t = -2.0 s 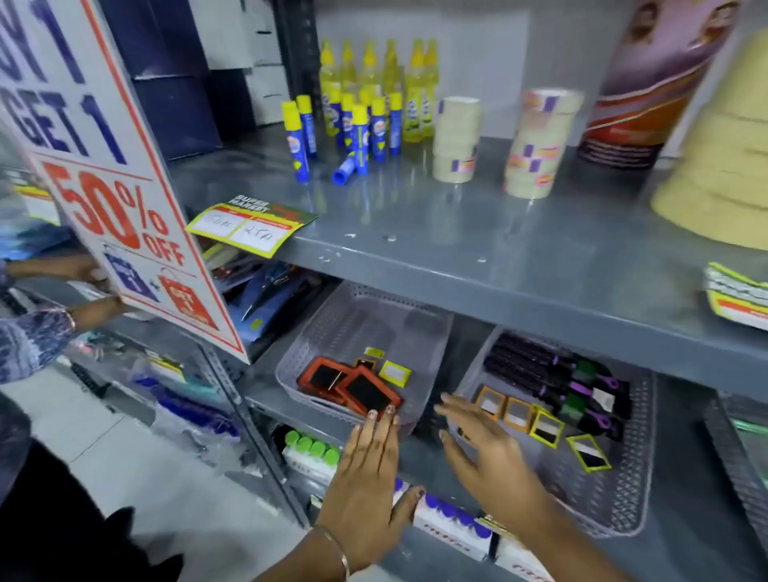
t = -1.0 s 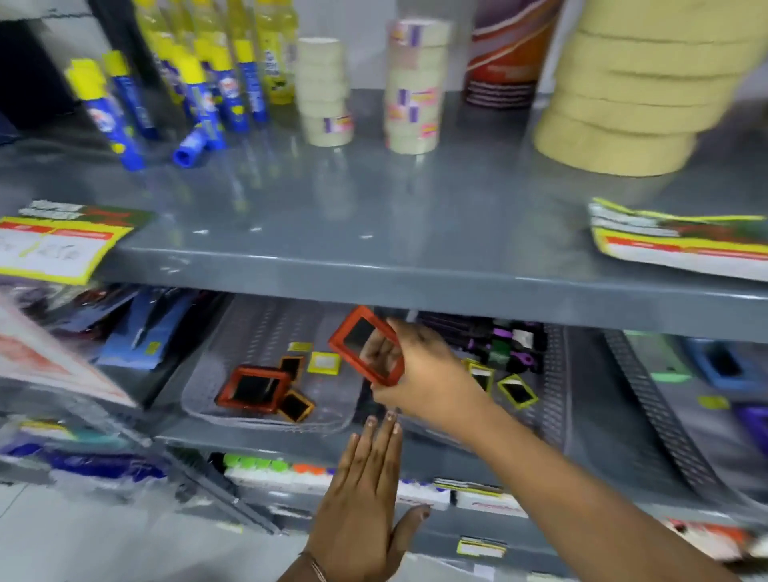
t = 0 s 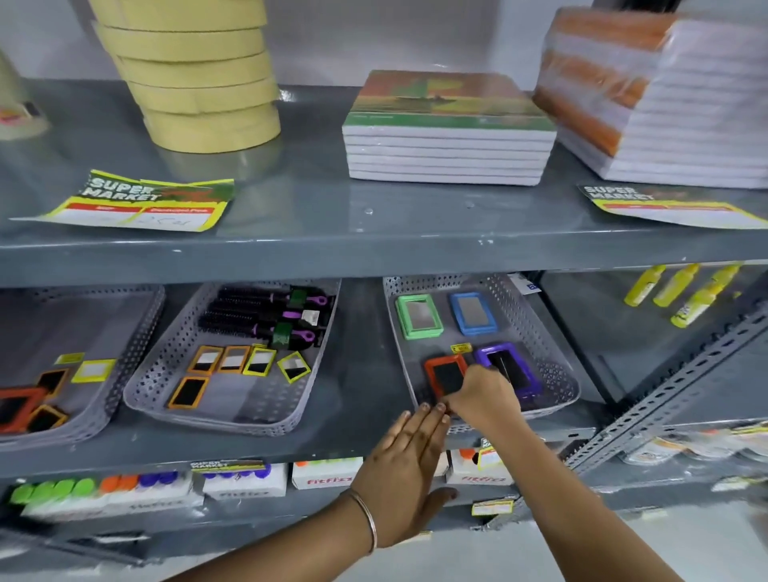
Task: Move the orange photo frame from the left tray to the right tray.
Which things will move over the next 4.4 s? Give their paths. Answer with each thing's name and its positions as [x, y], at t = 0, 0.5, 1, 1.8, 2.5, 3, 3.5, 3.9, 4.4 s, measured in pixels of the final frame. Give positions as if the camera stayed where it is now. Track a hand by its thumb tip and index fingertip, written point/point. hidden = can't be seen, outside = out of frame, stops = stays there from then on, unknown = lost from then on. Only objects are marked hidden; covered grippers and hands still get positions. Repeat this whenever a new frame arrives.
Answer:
large orange photo frame: [14, 409] [14, 409] [14, 409] [14, 409] outside [23, 351] [366, 336] [442, 380] [443, 386]
left hand: [453, 487]/[443, 419] [448, 483]/[436, 416] [311, 422]/[292, 367] [56, 467]/[37, 422] [39, 480]/[33, 428] [60, 476]/[45, 421] [332, 461]/[334, 400] [432, 489]/[435, 421] [432, 487]/[435, 421]
right hand: [449, 402]/[462, 398] [458, 397]/[461, 392] [337, 356]/[355, 329] [19, 407]/[33, 390] [1, 423]/[22, 408] [65, 347]/[72, 336] [415, 351]/[417, 353] [473, 385]/[488, 388] [488, 392]/[497, 387]

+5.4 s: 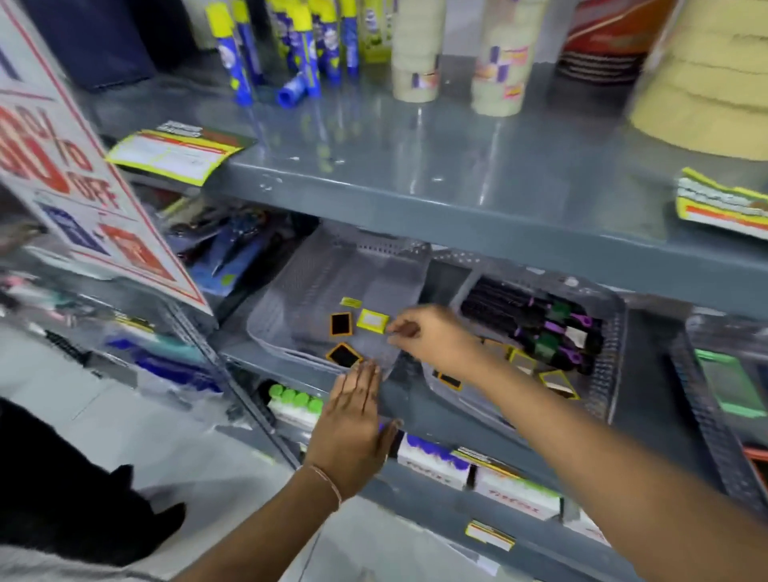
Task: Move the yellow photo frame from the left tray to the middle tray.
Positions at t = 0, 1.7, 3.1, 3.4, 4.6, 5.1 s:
small yellow-orange photo frame: [344, 355] [482, 385] stops
small yellow-orange photo frame: [341, 324] [341, 324] [388, 308] [512, 369] [513, 400] [513, 400]
left hand: [395, 419]/[373, 374] [452, 451]/[457, 392] [385, 324]/[379, 320] [507, 392]/[505, 379] [379, 316]/[381, 306] [368, 333]/[366, 320]
right hand: [393, 342]/[392, 335] [500, 396]/[500, 389] [531, 457]/[537, 435] [511, 474]/[527, 427] [387, 420]/[396, 373] [352, 417]/[359, 368]

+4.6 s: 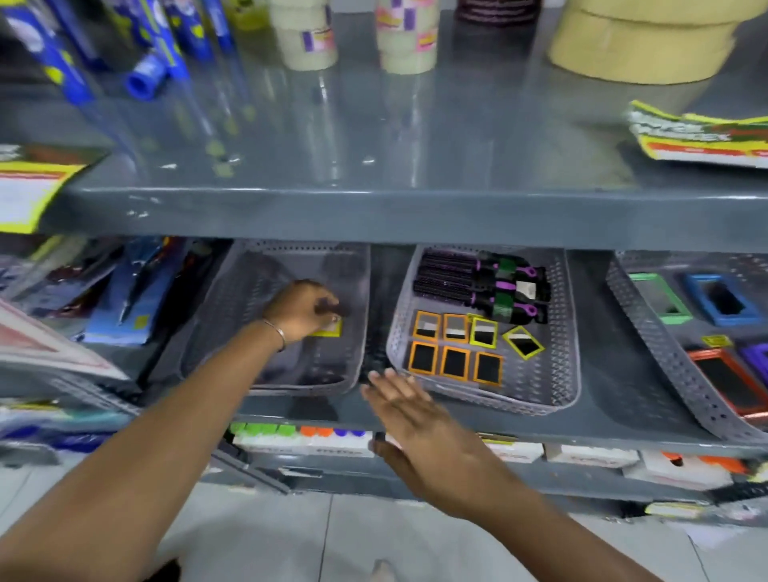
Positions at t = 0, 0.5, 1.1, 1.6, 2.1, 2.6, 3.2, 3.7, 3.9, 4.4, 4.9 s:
small yellow photo frame: [326, 326] [329, 325] [421, 307] [532, 374] [518, 375] stops
left hand: [332, 320]/[331, 308] [324, 340]/[318, 326] [409, 302]/[419, 299] [482, 380]/[450, 392] [465, 383]/[426, 403] stops
right hand: [372, 436]/[368, 381] [331, 441]/[326, 385] [457, 323]/[449, 322] [556, 380]/[559, 381] [536, 371]/[533, 371] [497, 375]/[486, 362] [518, 346]/[529, 346] [516, 339]/[527, 340] [484, 336]/[488, 326] [482, 348]/[471, 326] [457, 335]/[452, 321]

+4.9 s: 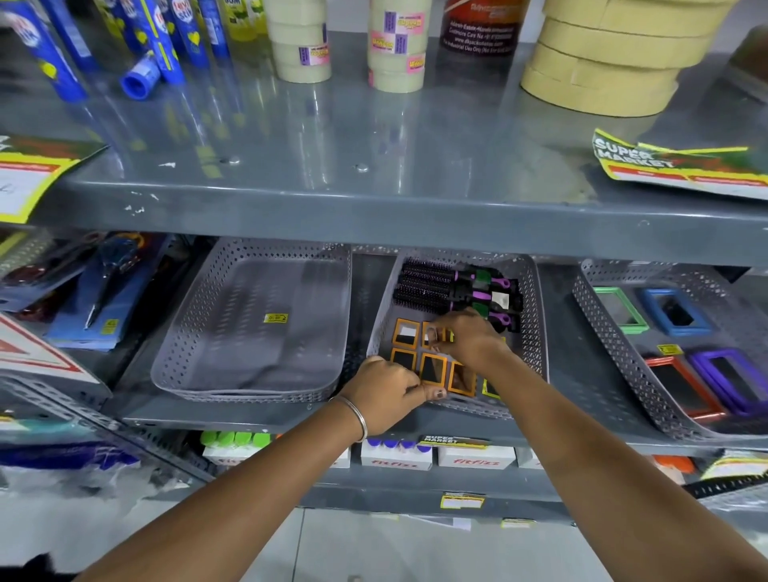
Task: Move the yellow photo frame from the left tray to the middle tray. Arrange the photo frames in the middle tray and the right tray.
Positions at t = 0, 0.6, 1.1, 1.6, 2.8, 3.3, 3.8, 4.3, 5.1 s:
small yellow photo frame: [491, 389] [491, 389] [491, 389] [491, 389] [506, 380] [505, 380] [505, 380] [505, 380] hidden
gray plastic tray with colorful frames: [679, 348] [679, 348] [679, 348] [679, 348] [679, 348] [679, 348] [682, 349] [677, 345] [714, 347]
left hand: [443, 388]/[401, 406] [382, 338]/[364, 300] [381, 377]/[373, 337] [382, 379]/[373, 339] [403, 368]/[371, 329] [639, 374]/[607, 337] [639, 393]/[637, 366] [615, 378]/[623, 355] [645, 356]/[614, 324]
right hand: [436, 342]/[432, 329] [534, 362]/[566, 329] [552, 378]/[543, 348] [556, 372]/[556, 346] [516, 378]/[506, 355] [710, 375]/[706, 352] outside outside outside

